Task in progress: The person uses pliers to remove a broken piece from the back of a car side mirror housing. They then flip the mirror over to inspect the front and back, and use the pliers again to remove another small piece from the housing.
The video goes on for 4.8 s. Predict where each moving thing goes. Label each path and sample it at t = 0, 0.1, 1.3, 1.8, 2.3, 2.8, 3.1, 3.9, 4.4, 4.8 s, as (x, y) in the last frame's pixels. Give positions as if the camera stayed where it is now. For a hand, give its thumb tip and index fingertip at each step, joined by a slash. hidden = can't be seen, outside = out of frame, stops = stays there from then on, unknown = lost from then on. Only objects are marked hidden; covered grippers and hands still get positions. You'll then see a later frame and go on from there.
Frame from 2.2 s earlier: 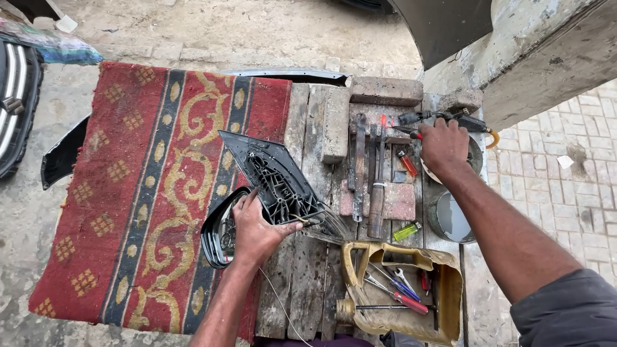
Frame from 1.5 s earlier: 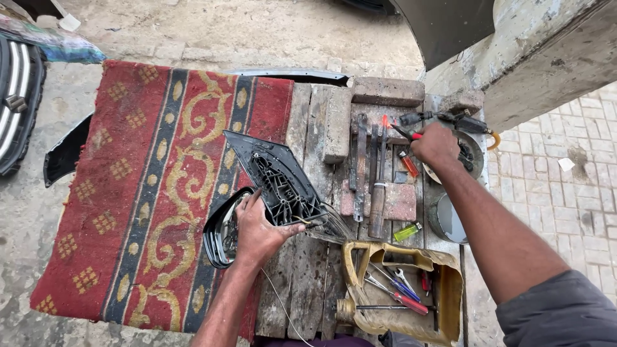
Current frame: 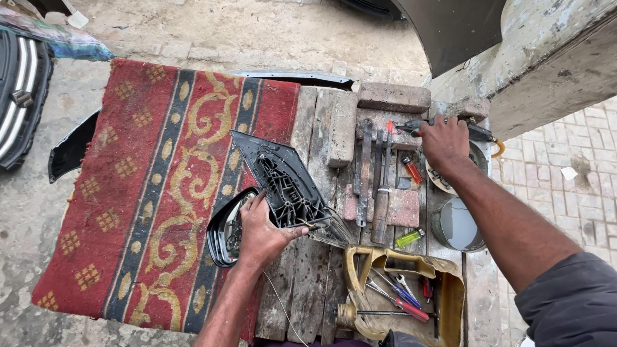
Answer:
black car side mirror assembly: (273, 199) (272, 197) (273, 196) (273, 196) (272, 196) (265, 191) (256, 196) (238, 201) (243, 201) (244, 202)
red-handled needle-nose pliers: (415, 132) (416, 131) (415, 132) (417, 132) (421, 137) (416, 157) (397, 186) (279, 240) (272, 240) (269, 237)
left hand: (308, 237)/(281, 194) (308, 237)/(280, 194) (308, 234)/(280, 192) (308, 233)/(282, 191) (306, 232)/(279, 191) (298, 232)/(270, 188) (285, 236)/(257, 191) (270, 247)/(253, 199) (276, 249)/(259, 201) (280, 250)/(261, 200)
right hand: (424, 134)/(427, 132) (423, 134)/(426, 131) (425, 133)/(423, 129) (428, 136)/(422, 131) (430, 149)/(428, 134) (421, 173)/(421, 154) (405, 210)/(402, 180) (307, 269)/(288, 235) (296, 261)/(278, 235) (292, 258)/(274, 233)

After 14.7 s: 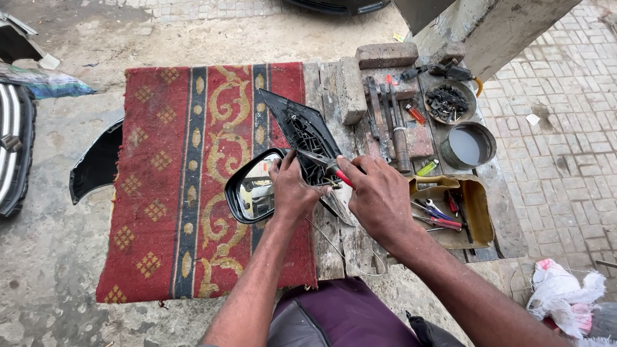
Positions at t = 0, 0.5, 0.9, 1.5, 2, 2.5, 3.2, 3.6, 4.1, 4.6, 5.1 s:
black car side mirror assembly: (291, 157) (290, 156) (292, 158) (290, 157) (291, 157) (291, 157) (300, 155) (310, 148) (310, 146) (309, 149) (297, 156)
red-handled needle-nose pliers: (335, 170) (335, 170) (336, 170) (337, 169) (336, 166) (338, 166) (369, 185) (362, 213) stops
left hand: (339, 194)/(311, 159) (337, 194)/(312, 161) (338, 195)/(313, 162) (337, 196)/(312, 160) (336, 196)/(312, 160) (336, 196)/(314, 159) (336, 186)/(308, 154) (343, 183)/(315, 150) (349, 181)/(320, 149) (345, 181)/(314, 150) (338, 173)/(320, 153)
right hand: (358, 186)/(338, 167) (359, 187)/(339, 167) (361, 187)/(341, 167) (360, 183)/(340, 163) (359, 183)/(341, 163) (360, 182)/(341, 160) (369, 200)/(374, 187) (420, 162)/(422, 169) (449, 154)/(461, 163) (440, 137)/(447, 138) (320, 159)/(305, 148)

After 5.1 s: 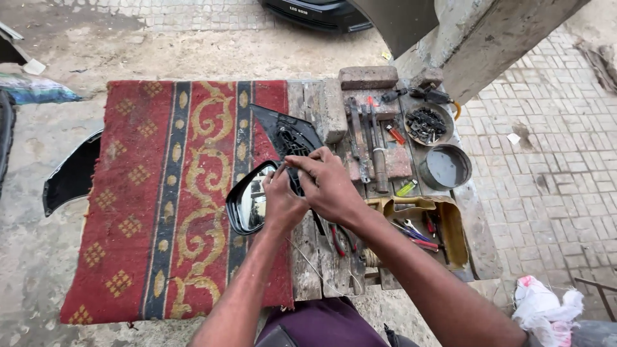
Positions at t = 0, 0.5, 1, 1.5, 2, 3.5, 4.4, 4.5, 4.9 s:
black car side mirror assembly: (283, 169) (288, 167) (292, 168) (290, 166) (293, 166) (294, 169) (309, 176) (311, 172) (316, 175)
left hand: (323, 187)/(306, 166) (319, 186)/(315, 165) (322, 204)/(314, 174) (316, 191)/(316, 170) (314, 173)/(322, 178) (321, 191)/(320, 174) (331, 216)/(317, 183) (321, 214)/(310, 181) (308, 207)/(302, 175)
right hand: (303, 174)/(288, 162) (315, 180)/(297, 152) (325, 173)/(308, 139) (321, 174)/(303, 144) (307, 173)/(305, 138) (312, 179)/(308, 169) (353, 166)/(353, 166) (352, 162)/(349, 166) (350, 169)/(346, 170)

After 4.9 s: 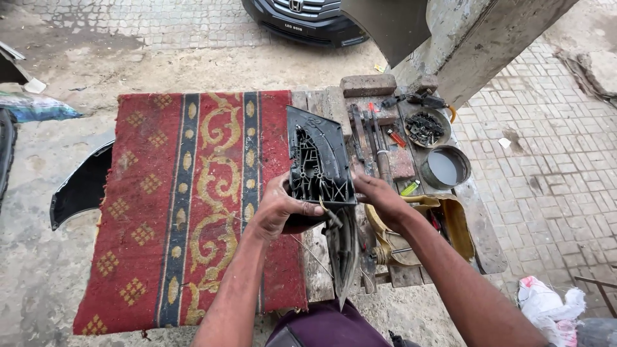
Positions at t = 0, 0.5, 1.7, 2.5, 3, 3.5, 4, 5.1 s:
black car side mirror assembly: (315, 183) (301, 175) (316, 163) (305, 174) (292, 199) (295, 201) (303, 207) (322, 172)
left hand: (311, 214)/(303, 184) (294, 181)/(284, 154) (260, 157)/(277, 151) (245, 155)/(278, 151) (250, 168)/(278, 162) (258, 174)/(280, 173) (264, 172)/(281, 178) (316, 217)/(310, 164)
right hand: (347, 176)/(343, 177) (346, 182)/(334, 182) (369, 175)/(366, 168) (372, 192)/(364, 180) (331, 170)/(330, 158) (321, 163)/(322, 156) (329, 149)/(335, 143) (349, 175)/(355, 171)

